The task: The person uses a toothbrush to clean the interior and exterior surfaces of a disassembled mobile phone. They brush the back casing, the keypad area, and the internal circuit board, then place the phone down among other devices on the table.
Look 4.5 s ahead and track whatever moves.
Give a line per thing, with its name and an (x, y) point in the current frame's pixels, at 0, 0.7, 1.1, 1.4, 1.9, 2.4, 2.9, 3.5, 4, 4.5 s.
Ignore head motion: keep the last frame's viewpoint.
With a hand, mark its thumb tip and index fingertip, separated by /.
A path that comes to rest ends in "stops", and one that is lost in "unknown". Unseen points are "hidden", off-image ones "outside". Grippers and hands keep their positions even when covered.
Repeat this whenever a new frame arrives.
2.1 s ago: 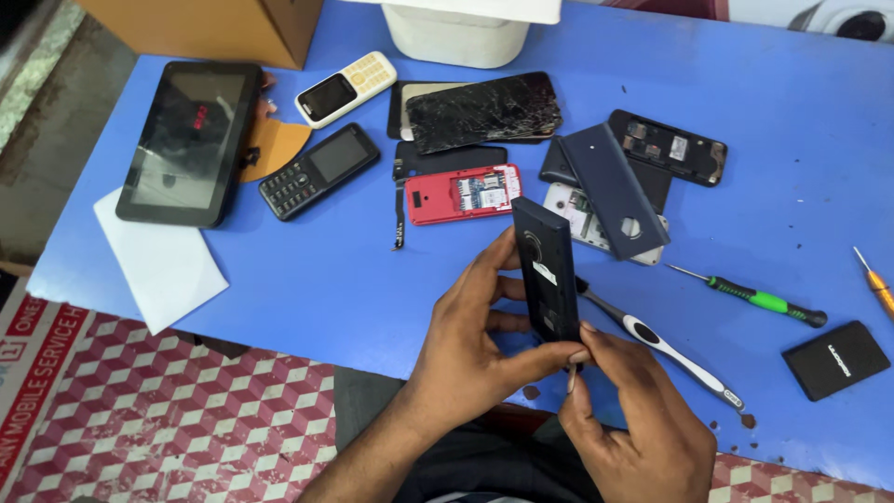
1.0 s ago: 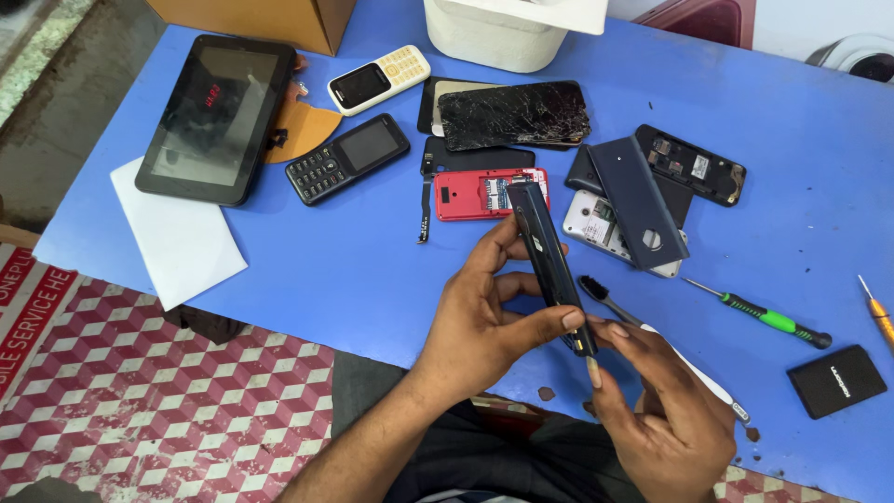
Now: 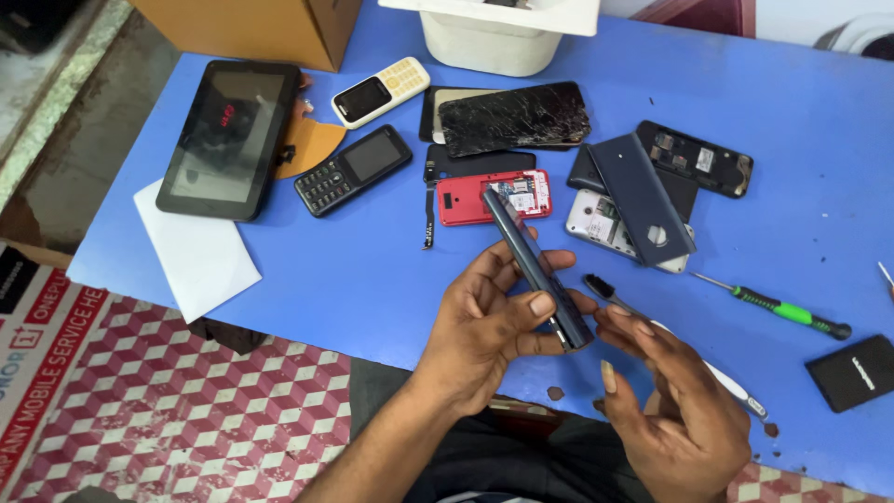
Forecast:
black feature phone body: (535, 271) (538, 283) (537, 283) (541, 288) (538, 287) (538, 288) (540, 285) (542, 286) (557, 293) (568, 306)
dark blue phone front casing: (541, 265) (543, 278) (544, 278) (547, 282) (544, 282) (544, 282) (546, 279) (550, 280) (565, 288) (575, 301)
dark rubber phone keypad: hidden (577, 306) (579, 309) (584, 312) (579, 308) (578, 309) (577, 307) (578, 311) (593, 324) (606, 340)
left hand: (547, 296)/(546, 245) (558, 305)/(537, 240) (559, 305)/(539, 240) (562, 309)/(541, 241) (560, 311)/(543, 239) (554, 308)/(543, 238) (546, 300)/(547, 245) (548, 299)/(560, 247) (565, 318)/(571, 253) (584, 354)/(583, 262)
right hand: (599, 365)/(638, 317) (593, 357)/(634, 322) (591, 354)/(633, 318) (595, 352)/(637, 316) (589, 353)/(625, 322) (591, 353)/(628, 318) (591, 351)/(634, 322) (592, 352)/(626, 339) (596, 386)/(636, 344) (608, 398)/(630, 359)

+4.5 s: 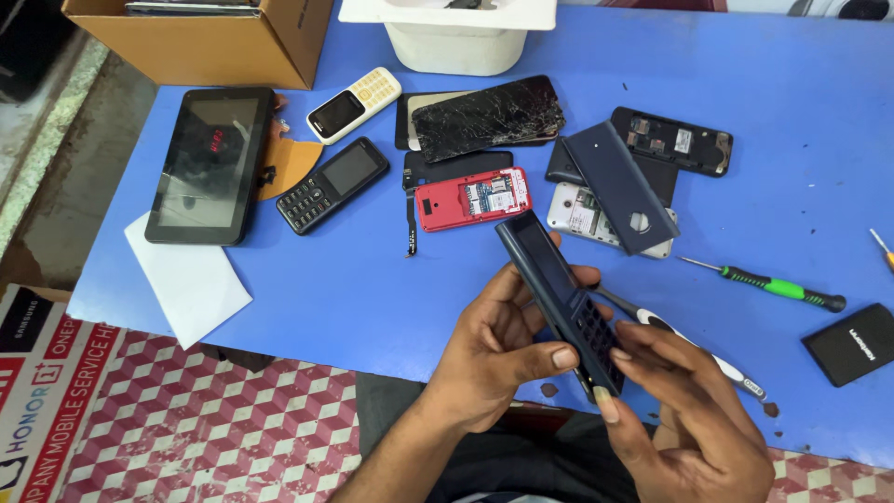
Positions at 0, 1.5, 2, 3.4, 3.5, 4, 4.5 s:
black feature phone body: (556, 307) (626, 337) (641, 338) (574, 325) (572, 327) (548, 319) (561, 318)
dark blue phone front casing: (563, 302) (674, 313) (692, 329) (590, 330) (587, 332) (556, 325) (547, 314)
left hand: (574, 357)/(567, 262) (615, 402)/(585, 264) (618, 397)/(611, 272) (571, 394)/(561, 263) (566, 387)/(560, 265) (556, 372)/(539, 266) (560, 367)/(551, 259)
right hand: (604, 399)/(623, 357) (695, 394)/(723, 324) (708, 396)/(731, 345) (576, 319)/(595, 230) (571, 308)/(587, 228) (537, 292)/(544, 221) (527, 287)/(532, 213)

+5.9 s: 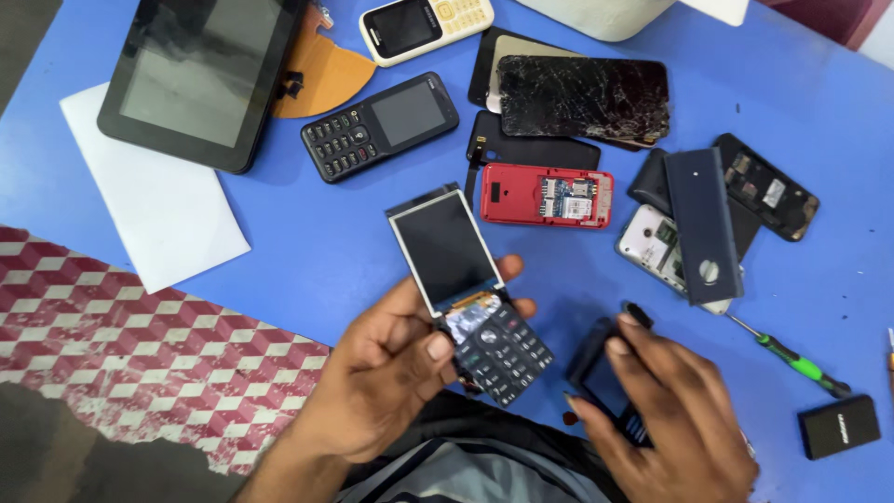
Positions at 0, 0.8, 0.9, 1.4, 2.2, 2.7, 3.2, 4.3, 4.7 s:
black feature phone body: (467, 293) (537, 315) (544, 319) (548, 318) (548, 313) (543, 309) (570, 330) (617, 345) (671, 336)
dark blue phone front casing: (617, 384) (626, 325) stops
dark rubber phone keypad: (503, 356) (560, 376) (564, 380) (567, 379) (561, 364) (558, 362) (579, 386) hidden hidden
left hand: (450, 338)/(478, 257) (520, 364)/(553, 305) (523, 371)/(553, 309) (525, 376)/(554, 309) (532, 373)/(563, 309) (542, 369)/(567, 301) (564, 386)/(592, 324) (613, 420)/(609, 315) (657, 446)/(655, 330)
right hand: (577, 393)/(620, 339) (560, 427)/(572, 409) (572, 419)/(577, 396) (581, 420)/(595, 377) (560, 397)/(560, 386) (596, 394)/(617, 361) (602, 392)/(616, 365) (649, 417)/(638, 345) (731, 400)/(636, 320)

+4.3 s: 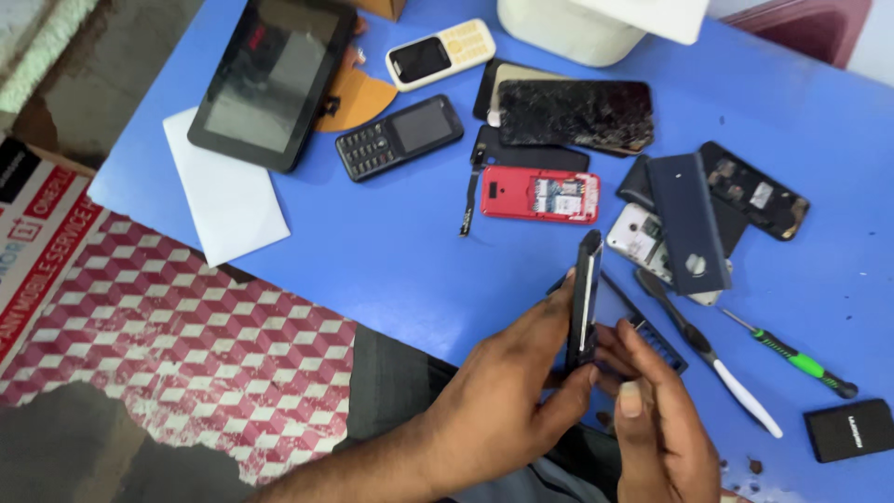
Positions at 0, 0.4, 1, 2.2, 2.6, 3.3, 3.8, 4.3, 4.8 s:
black feature phone body: (584, 307) (644, 307) (629, 314) (507, 259) (475, 257) (498, 261) (506, 267) stops
dark rubber phone keypad: hidden hidden hidden (594, 321) (606, 356) (666, 392) (678, 382) (586, 333) (552, 330)
left hand: (585, 376)/(575, 280) (635, 409)/(619, 295) (634, 377)/(603, 280) (480, 285)/(523, 252) (455, 279)/(493, 245) (475, 295)/(509, 252) (486, 306)/(520, 265) (500, 316)/(521, 275) (493, 314)/(519, 270)
right hand: (629, 384)/(627, 327) (702, 364)/(622, 301) (654, 340)/(622, 296) (593, 327)/(616, 259) (624, 362)/(606, 335) (682, 375)/(687, 363) (703, 356)/(718, 359) (585, 353)/(599, 338) (551, 370)/(556, 345)

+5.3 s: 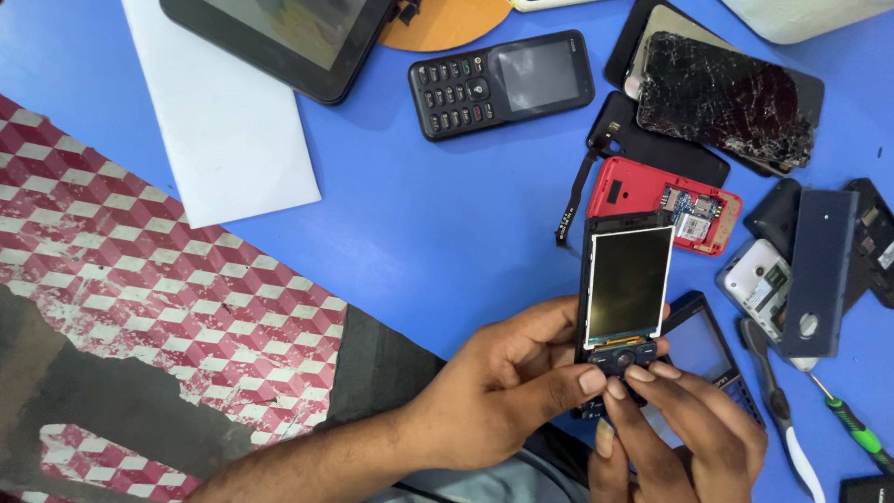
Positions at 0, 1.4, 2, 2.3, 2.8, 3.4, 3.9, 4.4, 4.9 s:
black feature phone body: (624, 313) (619, 330) (618, 332) (619, 329) (625, 328) (627, 345) (630, 355) (643, 434) (665, 454)
dark rubber phone keypad: (615, 374) (604, 382) (597, 390) (596, 389) (596, 389) (593, 394) (617, 410) (633, 479) outside
left hand: (595, 376)/(638, 318) (602, 390)/(632, 320) (602, 381)/(632, 320) (604, 380)/(638, 318) (609, 377)/(638, 316) (610, 386)/(642, 337) (610, 400)/(643, 339) (632, 470)/(646, 417) (664, 488)/(672, 405)
right hand: (608, 410)/(612, 389) (584, 415)/(594, 396) (580, 426)/(599, 405) (602, 403)/(616, 391) (582, 406)/(603, 394) (572, 412)/(591, 391) (641, 407)/(692, 367) (654, 435)/(710, 381) (664, 452)/(729, 399)

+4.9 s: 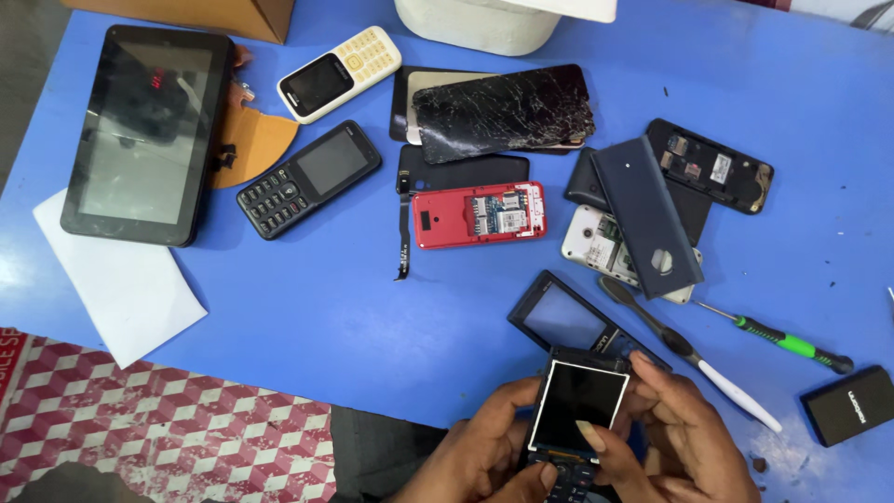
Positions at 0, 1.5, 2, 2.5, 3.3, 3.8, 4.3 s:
black feature phone body: (576, 430) (422, 424) (393, 456) (483, 417) (424, 342) (440, 341) (419, 338)
dark rubber phone keypad: (566, 482) hidden hidden hidden (441, 394) (447, 394) (431, 393)
black and white toothbrush: (687, 352) (687, 352) (687, 352) (687, 352) (687, 352) (663, 384) (664, 474)
left hand: (558, 462)/(566, 381) (417, 459)/(433, 363) (413, 475)/(429, 390) (465, 469)/(492, 383) (429, 387)/(430, 321) (442, 380)/(442, 303) (422, 372)/(418, 294)

